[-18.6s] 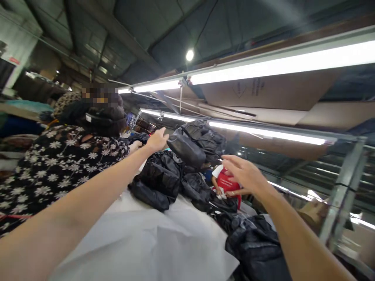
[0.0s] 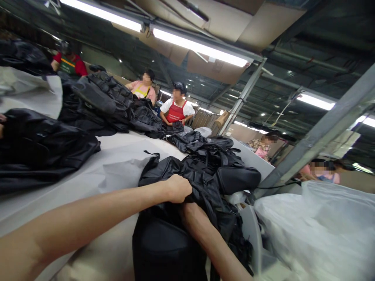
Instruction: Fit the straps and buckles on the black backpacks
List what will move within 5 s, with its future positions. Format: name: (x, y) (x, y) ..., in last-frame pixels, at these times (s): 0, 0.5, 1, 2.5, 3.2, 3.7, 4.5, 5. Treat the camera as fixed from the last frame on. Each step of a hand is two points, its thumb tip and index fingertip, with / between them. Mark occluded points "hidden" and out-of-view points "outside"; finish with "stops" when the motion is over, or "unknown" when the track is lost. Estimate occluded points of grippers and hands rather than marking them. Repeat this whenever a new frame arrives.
black backpack: (182, 212) (178, 220) (182, 221) (176, 226) (175, 222) (174, 219) (178, 226) (174, 220)
small black buckle: hidden hidden hidden (215, 247) (197, 245) (190, 250) (188, 261) (223, 256)
left hand: (182, 196)/(184, 197) (156, 240)/(162, 248) (185, 214)/(188, 215) outside (164, 271)/(174, 265) (175, 274)/(181, 280) (188, 262)/outside outside

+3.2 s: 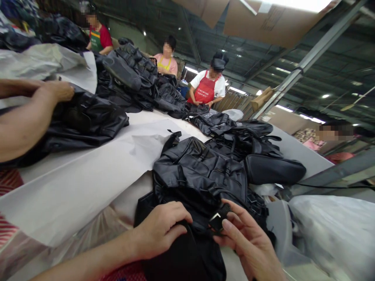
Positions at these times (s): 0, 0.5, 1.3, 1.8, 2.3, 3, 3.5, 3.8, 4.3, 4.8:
small black buckle: (219, 219) (211, 222) (211, 231) (248, 236) (240, 228) (210, 219) (200, 225) (195, 234) (203, 234) (192, 246)
left hand: (183, 231)/(193, 229) (195, 236)/(202, 243) (212, 232)/(214, 249) outside (225, 272)/outside (210, 230)/(207, 249) (203, 225)/(200, 227) (202, 236)/(203, 235) (201, 232)/(190, 246) (196, 239)/(197, 239)
right hand: (224, 218)/(223, 204) (211, 216)/(213, 219) (212, 231)/(206, 236) (252, 234)/(249, 235) (244, 224)/(237, 221) (216, 224)/(214, 220) (204, 240)/(200, 240) (207, 246)/(204, 239) (206, 220)/(211, 235) (196, 240)/(186, 233)

